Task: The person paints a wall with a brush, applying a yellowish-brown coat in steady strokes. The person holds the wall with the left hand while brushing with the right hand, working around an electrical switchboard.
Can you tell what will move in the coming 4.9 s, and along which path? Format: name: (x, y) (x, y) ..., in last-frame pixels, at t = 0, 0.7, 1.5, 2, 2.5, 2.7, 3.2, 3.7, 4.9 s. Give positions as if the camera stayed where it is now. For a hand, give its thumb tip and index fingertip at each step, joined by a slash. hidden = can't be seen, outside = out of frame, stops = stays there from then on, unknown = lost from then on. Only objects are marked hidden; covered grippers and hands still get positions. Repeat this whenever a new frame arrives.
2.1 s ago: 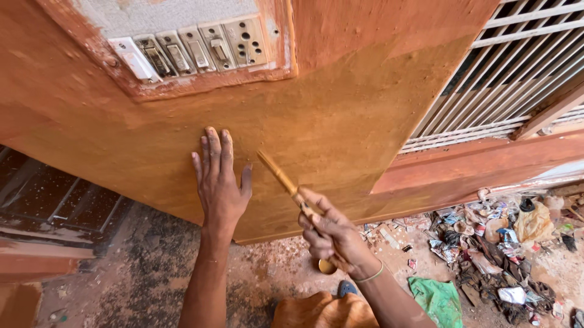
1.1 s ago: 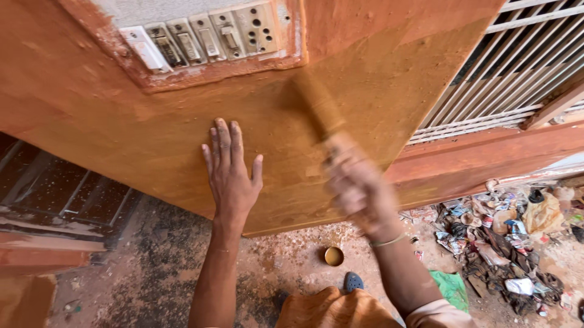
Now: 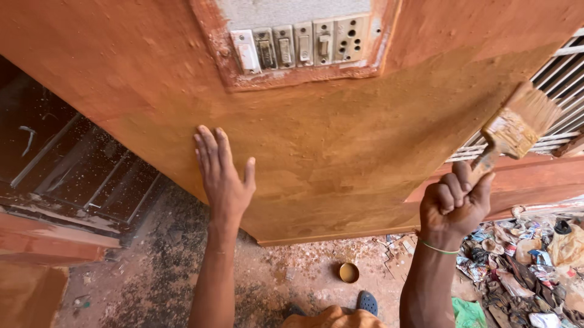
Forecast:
wide flat paintbrush: (506, 137) (343, 122) (400, 169) (401, 182) (502, 177) (459, 177) (455, 180) (386, 197) (388, 195)
left hand: (250, 157)/(216, 129) (246, 162)/(222, 127) (254, 165)/(221, 135) (342, 143)/(323, 123) (338, 142)/(321, 124) stops
right hand: (492, 170)/(476, 153) (360, 158)/(345, 139) (409, 196)/(399, 183) (407, 209)/(399, 207) (501, 202)/(496, 192) (459, 200)/(451, 194) (460, 207)/(457, 197) (392, 223)/(388, 208) (404, 212)/(395, 209)

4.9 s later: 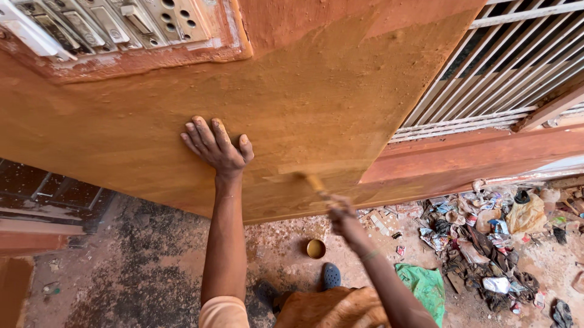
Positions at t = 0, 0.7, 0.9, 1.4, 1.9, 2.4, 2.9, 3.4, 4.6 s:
wide flat paintbrush: (318, 187) (378, 161) (367, 201) (437, 130) (345, 197) (365, 142) (318, 201) (324, 137) (363, 161)
right hand: (332, 204)/(324, 200) (379, 194)/(383, 190) (370, 218)/(374, 211) (432, 188)/(442, 166) (348, 213)/(349, 208) (369, 198)/(371, 177) (320, 219)/(320, 214) (331, 197)/(333, 176) (366, 191)/(370, 178)

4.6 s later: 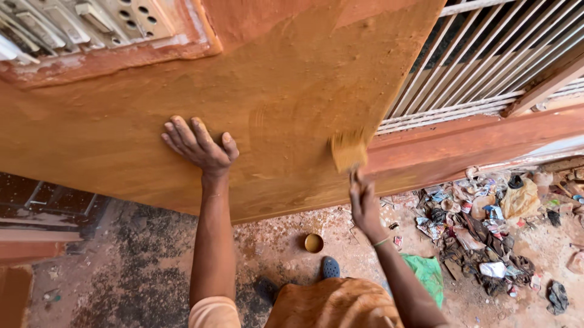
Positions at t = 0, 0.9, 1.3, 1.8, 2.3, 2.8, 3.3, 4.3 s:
wide flat paintbrush: (350, 159) (320, 188) (328, 185) (311, 185) (286, 190) (340, 177) (279, 193) (314, 175)
right hand: (354, 188)/(358, 175) (327, 210)/(327, 205) (331, 204)/(320, 214) (317, 212)/(317, 197) (292, 216)/(287, 212) (344, 204)/(344, 193) (292, 218)/(288, 206) (325, 196)/(320, 192)

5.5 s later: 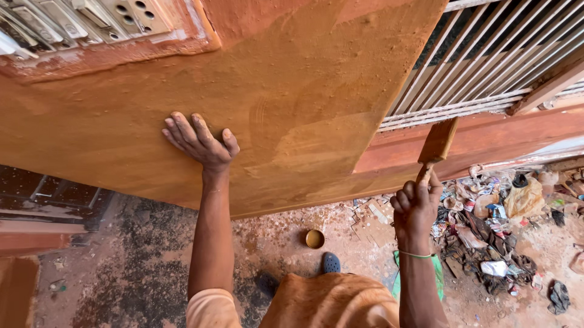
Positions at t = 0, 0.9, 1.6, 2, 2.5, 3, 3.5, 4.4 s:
wide flat paintbrush: (433, 152) (424, 144) (380, 141) (394, 140) (362, 133) (327, 154) (332, 146) (384, 131)
right hand: (419, 177)/(416, 170) (417, 176)/(413, 167) (391, 177)/(381, 163) (386, 171)/(382, 179) (378, 176)/(366, 164) (336, 193)/(337, 174) (350, 197)/(347, 169) (397, 188)/(398, 163)

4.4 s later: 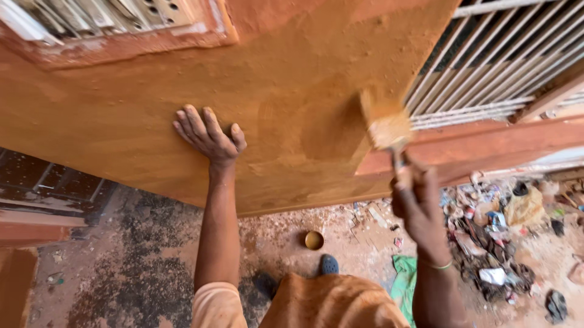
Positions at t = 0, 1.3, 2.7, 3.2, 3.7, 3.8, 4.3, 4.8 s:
wide flat paintbrush: (390, 132) (349, 130) (342, 179) (274, 180) (411, 158) (410, 160) (321, 154) (403, 150)
right hand: (401, 188)/(402, 164) (357, 178)/(360, 158) (344, 213)/(354, 193) (289, 212)/(288, 194) (399, 192)/(402, 176) (392, 191)/(395, 175) (332, 192)/(327, 170) (390, 183)/(390, 164)

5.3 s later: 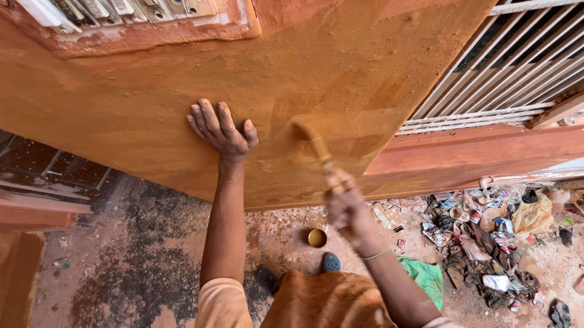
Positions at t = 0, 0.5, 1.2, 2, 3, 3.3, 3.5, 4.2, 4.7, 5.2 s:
wide flat paintbrush: (322, 153) (422, 145) (435, 127) (387, 113) (440, 149) (333, 163) (290, 183) (288, 189) (401, 180) (279, 187)
left hand: (247, 121)/(219, 103) (247, 121)/(220, 103) (246, 121)/(219, 102) (246, 121)/(218, 102) (245, 121)/(219, 101) (247, 121)/(221, 101) (243, 125)/(220, 104) (218, 165)/(191, 134) (219, 173)/(193, 142) (220, 176)/(192, 146)
right hand: (336, 188)/(329, 176) (410, 177)/(407, 170) (447, 174)/(434, 151) (417, 158)/(396, 134) (428, 177)/(421, 172) (330, 192)/(331, 191) (307, 206)/(305, 193) (300, 213)/(297, 209) (389, 196)/(387, 192) (299, 202)/(290, 204)

